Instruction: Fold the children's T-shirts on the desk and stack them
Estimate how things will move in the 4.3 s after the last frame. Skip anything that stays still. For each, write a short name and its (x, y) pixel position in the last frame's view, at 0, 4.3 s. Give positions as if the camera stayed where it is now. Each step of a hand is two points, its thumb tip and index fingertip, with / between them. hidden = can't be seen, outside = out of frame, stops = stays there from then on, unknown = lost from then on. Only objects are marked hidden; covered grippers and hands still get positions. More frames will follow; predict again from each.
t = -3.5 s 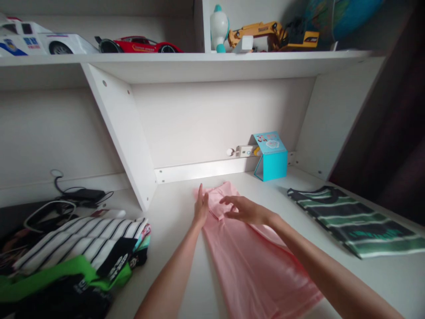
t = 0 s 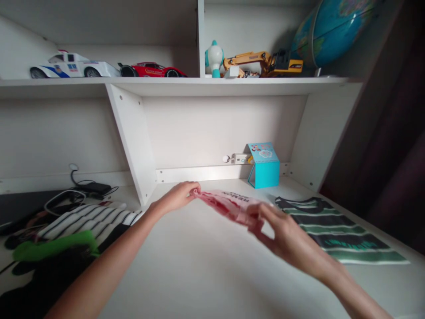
pink T-shirt with lettering: (227, 206) (324, 234)
white T-shirt with black stripes: (93, 223) (117, 224)
left hand: (194, 196)/(199, 194) (119, 186)/(109, 193)
right hand: (257, 229)/(249, 220) (251, 246)/(245, 244)

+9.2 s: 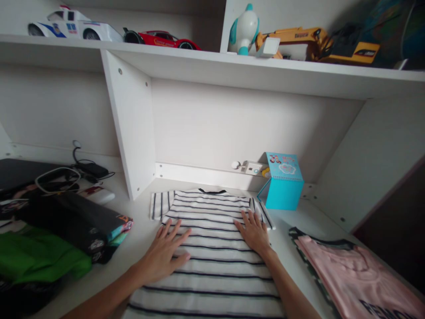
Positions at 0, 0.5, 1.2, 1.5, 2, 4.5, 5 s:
white T-shirt with black stripes: (209, 253) (209, 253) (209, 253) (209, 253) (209, 253) (242, 270) (232, 264)
left hand: (189, 256)/(191, 231) (188, 256)/(191, 231) (194, 245)/(196, 226) (202, 211)/(200, 200) unknown
right hand: (237, 223)/(244, 212) (236, 223)/(244, 211) (245, 225)/(250, 215) (229, 211)/(234, 203) (246, 217)/(254, 208) unknown

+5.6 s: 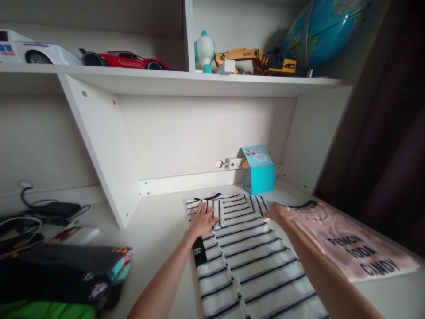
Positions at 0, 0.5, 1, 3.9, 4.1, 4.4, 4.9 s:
white T-shirt with black stripes: (246, 257) (238, 263) (238, 268) (233, 276) (231, 277) (228, 251) (228, 251)
left hand: (218, 218)/(215, 207) (208, 208)/(210, 202) unknown
right hand: (266, 211)/(270, 209) (231, 206)/(229, 199) (297, 309)/(288, 294) unknown

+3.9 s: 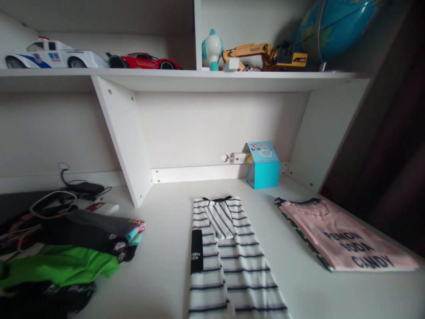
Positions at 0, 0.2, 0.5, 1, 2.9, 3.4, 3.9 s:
white T-shirt with black stripes: (229, 257) (227, 257) (228, 238) (228, 238) (235, 249) (238, 241) (233, 232)

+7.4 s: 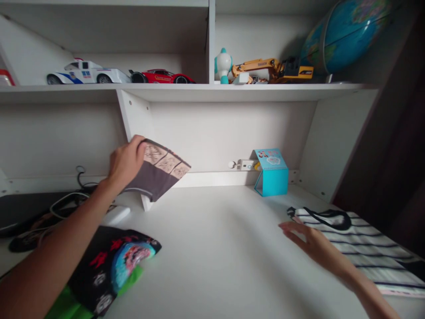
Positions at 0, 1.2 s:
dark grey garment with beige print: (154, 170) (240, 268)
left hand: (147, 148)/(146, 144) outside/(231, 277)
right hand: (285, 232)/(280, 231) outside/(273, 306)

